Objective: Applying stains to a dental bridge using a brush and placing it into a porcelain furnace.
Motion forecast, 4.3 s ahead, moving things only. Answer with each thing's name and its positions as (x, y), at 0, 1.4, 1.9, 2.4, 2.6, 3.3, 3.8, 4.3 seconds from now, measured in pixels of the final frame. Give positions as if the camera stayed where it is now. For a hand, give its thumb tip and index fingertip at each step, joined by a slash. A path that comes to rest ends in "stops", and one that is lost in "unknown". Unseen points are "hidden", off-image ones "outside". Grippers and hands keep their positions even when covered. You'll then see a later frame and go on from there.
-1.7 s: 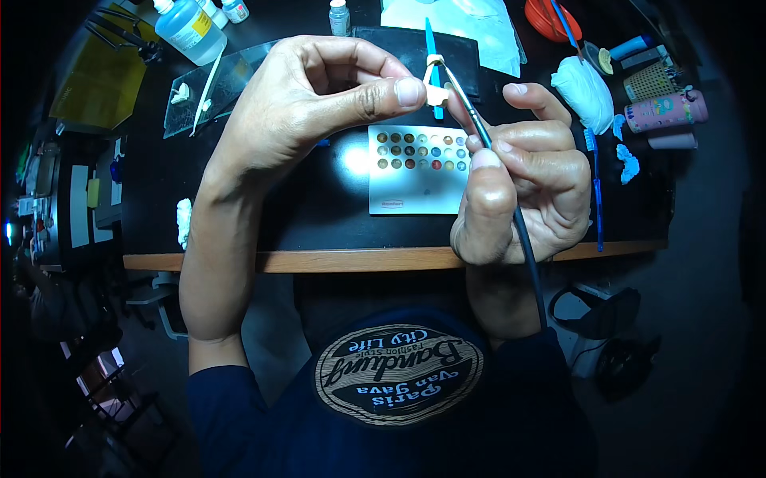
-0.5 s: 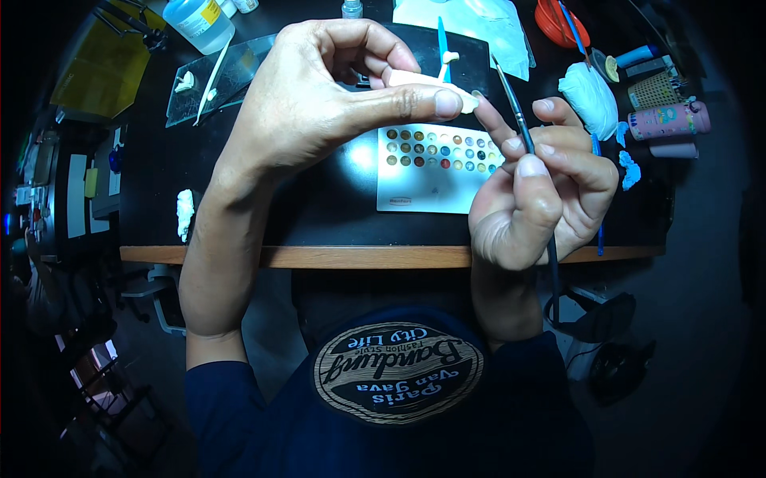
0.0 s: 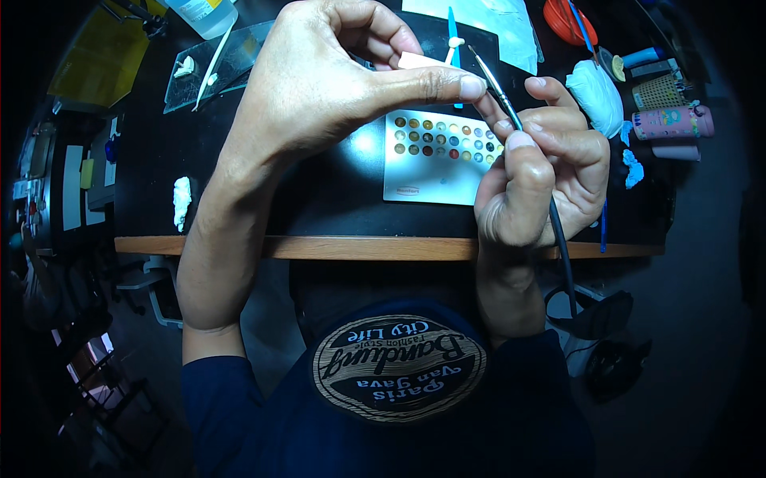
honeycomb firing tray with dental bridge on a peg: (438, 68) (436, 64) (433, 65) (430, 62) (436, 57) (426, 50) (426, 50) (430, 58)
fine black-handled brush: (539, 167) (533, 159) (535, 164) (582, 182) (578, 239) (559, 250) (559, 248) (573, 222)
left hand: (453, 92)/(402, 60) (446, 80)/(407, 59) (445, 84)/(408, 57) (431, 81)/(399, 47) (445, 79)/(409, 44) (431, 66)/(401, 36) (437, 68)/(408, 36) (450, 77)/(409, 49)
right hand: (527, 137)/(534, 132) (517, 126)/(526, 129) (520, 133)/(527, 133) (577, 168)/(584, 159) (569, 212)/(573, 207) (542, 224)/(544, 227) (542, 224)/(543, 225) (560, 201)/(575, 191)

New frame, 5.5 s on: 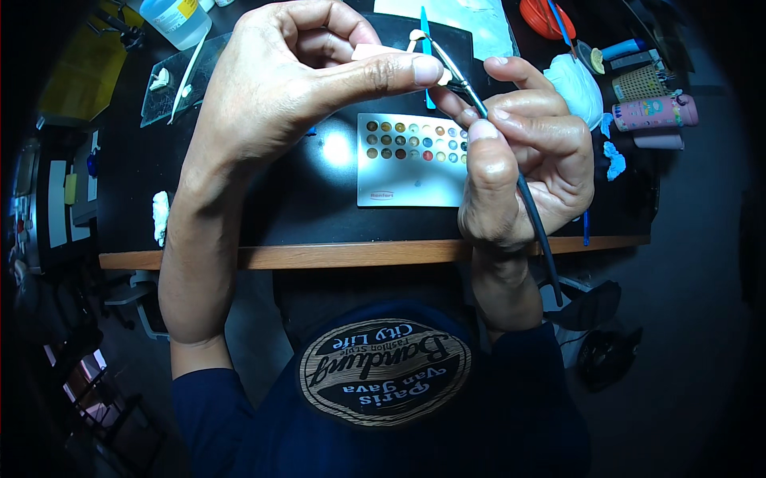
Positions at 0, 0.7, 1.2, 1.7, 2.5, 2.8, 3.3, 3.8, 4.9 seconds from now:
honeycomb firing tray with dental bridge on a peg: (399, 56) (400, 61) (401, 62) (401, 66) (399, 77) (401, 78) (402, 77) (421, 71) (417, 76)
fine black-handled brush: (509, 155) (512, 163) (513, 166) (514, 168) (514, 184) (515, 180) (518, 179) (520, 183) (512, 179)
left hand: (406, 68)/(368, 54) (397, 74)/(368, 58) (397, 78)/(367, 58) (404, 81)/(371, 55) (399, 103)/(374, 49) (402, 105)/(376, 55) (407, 109)/(390, 50) (403, 86)/(425, 41) (402, 81)/(420, 43)
right hand: (483, 121)/(502, 111) (482, 131)/(504, 125) (484, 135)/(505, 127) (490, 137)/(509, 130) (487, 154)/(512, 143) (499, 153)/(518, 147) (499, 156)/(514, 144) (497, 158)/(524, 145) (478, 149)/(502, 142)

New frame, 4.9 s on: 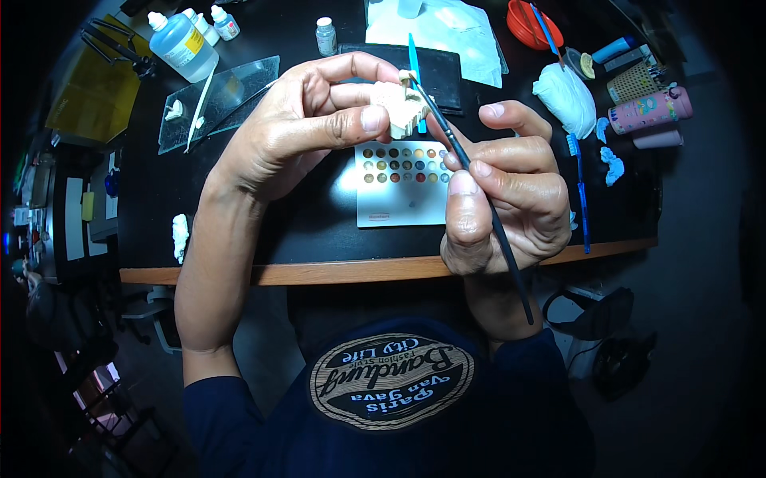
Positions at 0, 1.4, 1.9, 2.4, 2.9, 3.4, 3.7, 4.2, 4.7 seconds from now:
honeycomb firing tray with dental bridge on a peg: (399, 108) (402, 107) (403, 114) (399, 118) (398, 117) (389, 102) (386, 87) (344, 47) (366, 62)
fine black-handled brush: (483, 196) (487, 198) (509, 216) (501, 208) (498, 214) (547, 214) (554, 243) (530, 168) (485, 97)
black rectangular palette lid: (402, 72) (402, 72) (402, 72) (402, 72) (402, 72) (402, 72) (402, 72) (402, 72) (405, 96)
left hand: (382, 115)/(401, 76) (383, 111)/(407, 79) (380, 128)/(409, 76) (376, 140)/(407, 73) (375, 142)/(407, 73) (366, 124)/(395, 57) (365, 110)/(384, 51) (336, 66)/(340, 25) (371, 78)/(366, 41)
right hand: (452, 171)/(471, 163) (454, 168)/(478, 163) (483, 197)/(506, 187) (470, 186)/(486, 177) (468, 188)/(481, 185) (527, 192)/(544, 180) (528, 207)/(535, 200) (481, 125)/(485, 111) (452, 123)/(435, 46)

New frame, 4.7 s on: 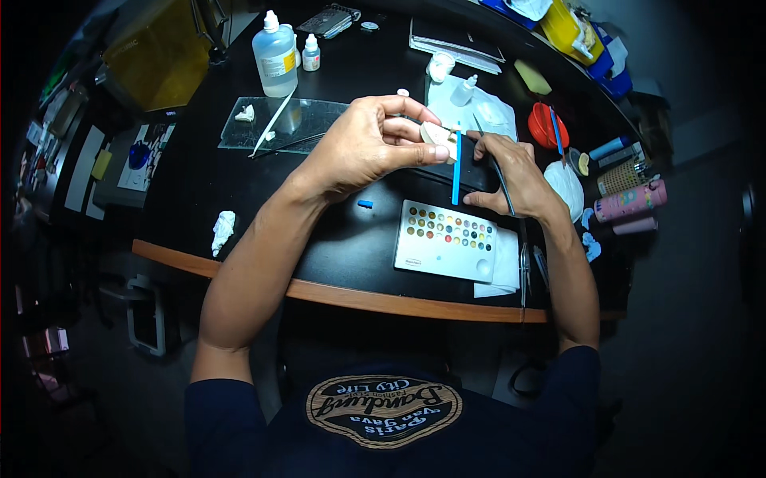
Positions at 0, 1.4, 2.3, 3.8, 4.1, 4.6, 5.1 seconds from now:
honeycomb firing tray with dental bridge on a peg: (438, 141) (439, 137) (444, 141) (316, 249) (257, 231) (55, 305) hidden
fine black-handled brush: (503, 183) (525, 215) (499, 243) (478, 238) (478, 238) hidden hidden
black rectangular palette lid: (445, 171) (456, 189) (448, 233) (444, 237) (444, 237) hidden hidden
light blue plastic spatula: (457, 165) (473, 200) (465, 245) (466, 239) (466, 239) (466, 239) hidden
left hand: (442, 155)/(439, 123) (444, 152)/(437, 126) (442, 158)/(442, 132) (329, 264)/(305, 228) (268, 247)/(239, 213) (65, 325)/(50, 296) unknown
right hand: (472, 199)/(473, 135) (488, 226)/(504, 184) (504, 245)/(489, 213) (442, 291)/(410, 243) (369, 242)/(320, 222) (80, 219)/(77, 267) unknown

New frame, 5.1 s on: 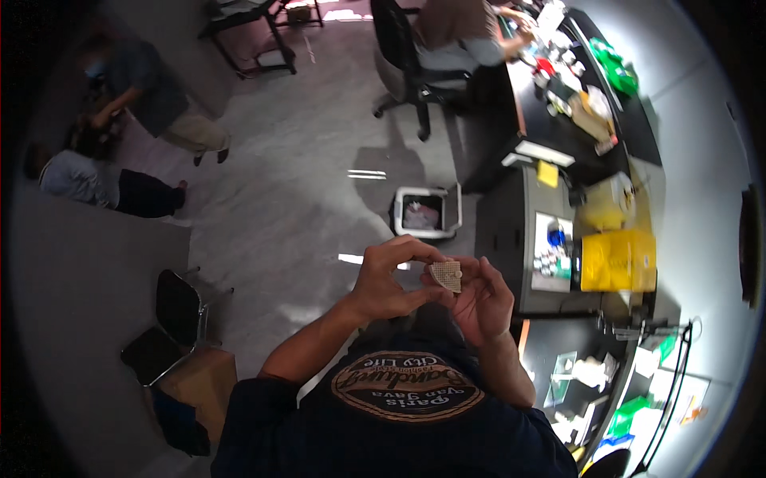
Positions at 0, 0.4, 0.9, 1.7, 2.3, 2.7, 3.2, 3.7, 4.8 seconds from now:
honeycomb firing tray with dental bridge on a peg: (446, 276) (355, 150) (291, 42) outside outside outside stops
left hand: (443, 289)/(442, 255) (359, 161)/(347, 136) (292, 47)/(286, 37) outside outside outside stops
right hand: (491, 254)/(448, 250) (392, 130)/(359, 140) (311, 26)/(293, 37) outside outside outside outside (275, 5)/(268, 4) (278, 13)/(274, 9)

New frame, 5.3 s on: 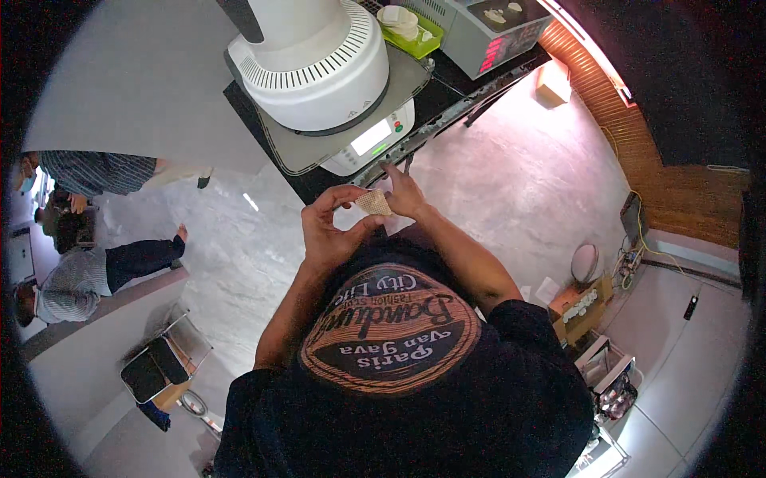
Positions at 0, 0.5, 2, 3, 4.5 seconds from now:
honeycomb firing tray with dental bridge on a peg: (373, 202) (372, 181) (376, 169) stops
left hand: (380, 217)/(361, 189) (376, 193)/(361, 170) (374, 178)/(367, 159) stops

